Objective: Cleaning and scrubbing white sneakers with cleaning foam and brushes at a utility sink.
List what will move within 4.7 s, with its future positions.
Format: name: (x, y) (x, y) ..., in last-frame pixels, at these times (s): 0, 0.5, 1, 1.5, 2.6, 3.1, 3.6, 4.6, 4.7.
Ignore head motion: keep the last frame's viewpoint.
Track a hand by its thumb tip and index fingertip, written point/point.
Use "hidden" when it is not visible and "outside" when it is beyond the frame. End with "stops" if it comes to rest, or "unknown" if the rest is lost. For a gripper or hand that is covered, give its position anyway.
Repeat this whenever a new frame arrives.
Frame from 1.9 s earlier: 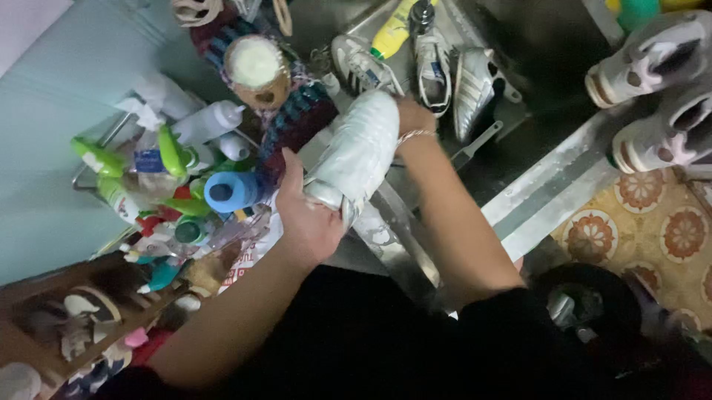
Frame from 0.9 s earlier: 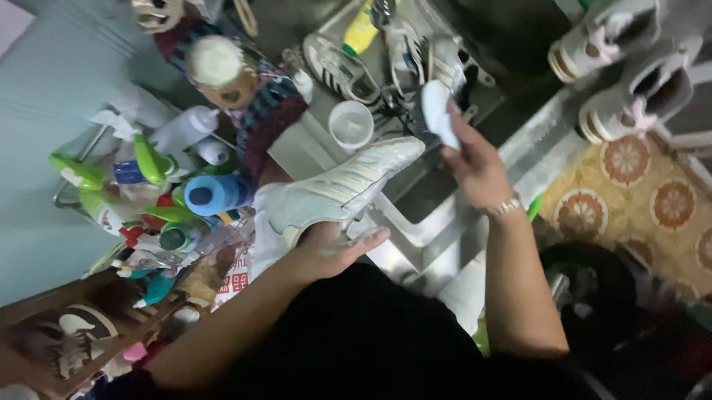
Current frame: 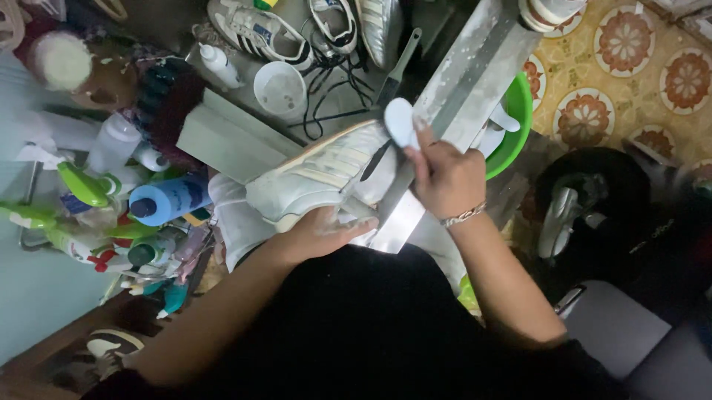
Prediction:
white sneaker with cream stripes: (317, 176) (322, 180) (319, 174) (325, 183) (334, 156) (332, 140) (327, 145) (340, 180) (349, 180)
pale blue scrub brush: (403, 126) (361, 169) (336, 196) (378, 154) (361, 158) (315, 205) (370, 133) (365, 158) (415, 118)
left hand: (373, 222)/(365, 202) (388, 233)/(377, 199) (376, 247)/(375, 221) (391, 239)/(378, 193) (247, 164)/(331, 151) (216, 147)/(294, 116) (229, 143)/(329, 127) (305, 184)/(355, 172) (311, 190)/(357, 180)
right hand: (397, 157)/(406, 134) (382, 192)/(390, 175) (360, 214)/(363, 188) (378, 190)/(383, 160) (378, 184)/(374, 166) (349, 209)/(352, 184) (377, 175)/(376, 167) (418, 149)/(429, 125) (421, 152)/(432, 123)

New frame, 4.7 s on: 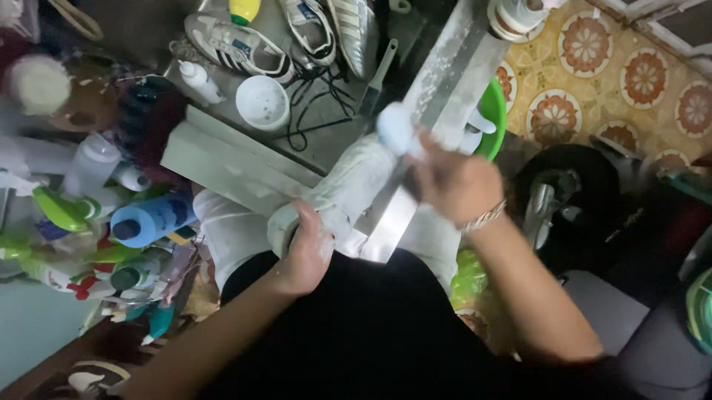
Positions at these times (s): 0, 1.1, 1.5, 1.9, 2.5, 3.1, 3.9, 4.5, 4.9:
white sneaker with cream stripes: (339, 194) (297, 145) (208, 153) (214, 156) (328, 172) (344, 174) (348, 173) (346, 169) (343, 169)
pale blue scrub brush: (399, 131) (398, 97) (332, 91) (282, 87) (344, 219) (351, 216) (338, 231) (339, 232) (386, 193)
left hand: (304, 207)/(347, 194) (288, 226)/(267, 200) (235, 184)/(242, 171) (282, 231)/(240, 192) (345, 233)/(326, 186) (359, 236)/(340, 197) (356, 241)/(341, 193) (356, 238)/(331, 193) (364, 243)/(338, 188)
right hand: (407, 162)/(415, 134) (407, 132)/(412, 93) (268, 102)/(276, 100) (303, 104)/(290, 74) (370, 223)/(376, 208) (374, 225)/(372, 196) (362, 230)/(352, 203) (363, 238)/(363, 206) (383, 221)/(390, 193)

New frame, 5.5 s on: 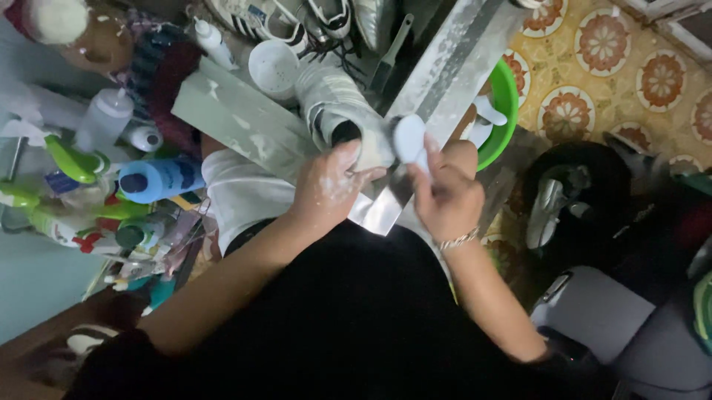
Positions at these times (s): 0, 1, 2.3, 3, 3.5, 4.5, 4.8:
white sneaker with cream stripes: (343, 117) (373, 112) (370, 133) (380, 97) (403, 88) (361, 108) (360, 109)
pale blue scrub brush: (412, 142) (394, 152) (374, 166) (449, 102) (473, 117) (415, 130) (419, 128)
left hand: (376, 171)/(366, 155) (367, 135)/(376, 101) (350, 111)/(358, 104) (398, 213)/(419, 180) (355, 178)/(353, 165) (341, 129)/(347, 86) (340, 130)/(344, 97)
right hand: (403, 178)/(414, 158) (415, 172)/(429, 151) (391, 176)/(395, 140) (479, 140)/(453, 127) (437, 178)/(432, 128) (382, 185)/(379, 160) (383, 185)/(388, 155)

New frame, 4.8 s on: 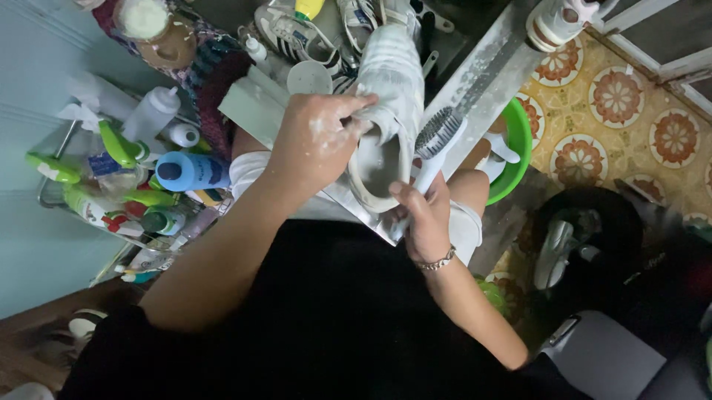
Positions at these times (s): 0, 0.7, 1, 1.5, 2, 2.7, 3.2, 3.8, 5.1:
white sneaker with cream stripes: (387, 114) (448, 112) (432, 116) (410, 114) (406, 143) (474, 137) (452, 99) outside outside
pale blue scrub brush: (437, 139) (479, 170) (461, 174) (443, 159) (472, 159) (510, 160) (493, 123) (442, 1) outside
white insole: hidden hidden hidden hidden (365, 204) (332, 100) (353, 43) (368, 123) (368, 123)
left hand: (369, 128)/(376, 101) (394, 158)/(401, 143) (387, 158)/(394, 148) (377, 158)/(369, 147) (371, 181)/(374, 176) (320, 137)/(324, 119) (339, 63)/(333, 66) outside outside
right hand: (399, 187)/(406, 163) (394, 177)/(437, 165) (390, 182)/(440, 168) (385, 184)/(417, 161) (430, 173)/(417, 154) (463, 176)/(476, 158) (433, 133)/(467, 117) (389, 28)/(417, 13) outside

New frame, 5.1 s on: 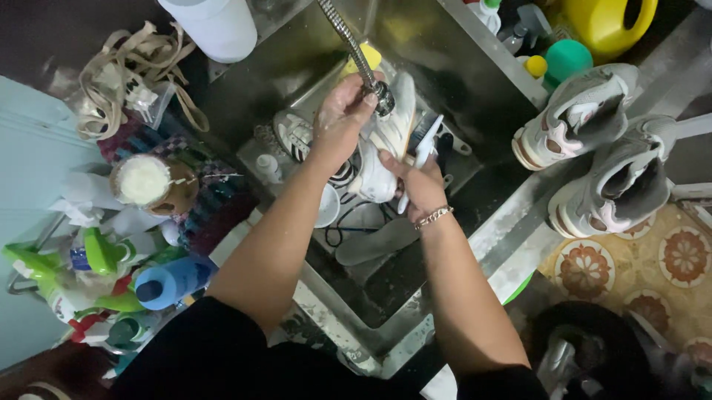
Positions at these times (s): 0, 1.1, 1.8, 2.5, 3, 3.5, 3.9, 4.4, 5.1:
white sneaker with cream stripes: (387, 139) (406, 129) (416, 118) (436, 102) (446, 87) (460, 82) (371, 140) (309, 160) (310, 103)
pale blue scrub brush: (426, 144) (441, 139) (457, 123) (475, 117) (498, 105) (501, 127) (428, 132) (413, 152) (140, 220)
flexible chrome faucet: (380, 100) (382, 116) (383, 114) (375, 111) (362, 91) stops
left hand: (374, 99)/(379, 79) (372, 107)/(376, 93) (371, 112)/(372, 95) (357, 99)/(364, 92) (297, 21)/(286, 17) unknown
right hand: (381, 155)/(394, 143) (418, 125)/(411, 128) (424, 125)/(425, 116) (442, 119)/(444, 107) (431, 135)/(477, 101) (435, 141)/(485, 113) (422, 170)/(409, 153) (396, 182)/(412, 161) (197, 234)/(152, 197)

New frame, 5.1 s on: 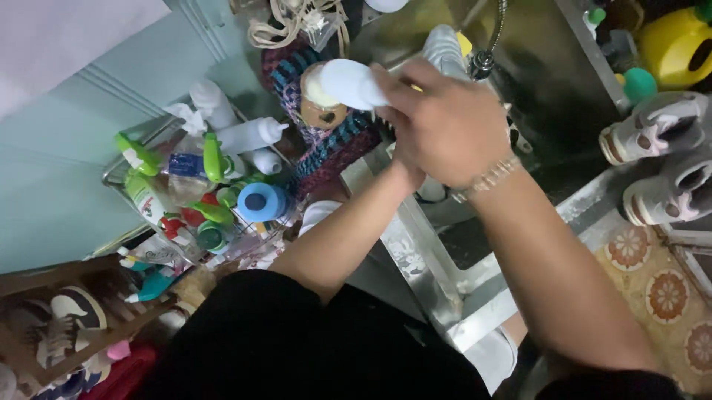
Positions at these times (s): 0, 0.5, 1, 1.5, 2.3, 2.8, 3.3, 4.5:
white sneaker with cream stripes: (443, 56) (439, 123) (468, 185) (514, 239) (510, 250) stops
pale blue scrub brush: (354, 84) (490, 192) (583, 266) (526, 298) (494, 283) (497, 285) (526, 278) (532, 288)
left hand: (417, 110)/(442, 106) (422, 108)/(439, 113) (468, 170)/(480, 175) (520, 238)/(521, 222) (514, 254)/(501, 218) (516, 250)/(501, 222) (519, 249)/(509, 233) (516, 254)/(501, 226)
right hand: (389, 112)/(378, 65) (438, 112)/(441, 118) (577, 296)/(585, 271) (524, 318)/(541, 298) (495, 318)/(495, 288) (498, 302)/(510, 278) (512, 303)/(511, 282) (518, 312)/(534, 287)

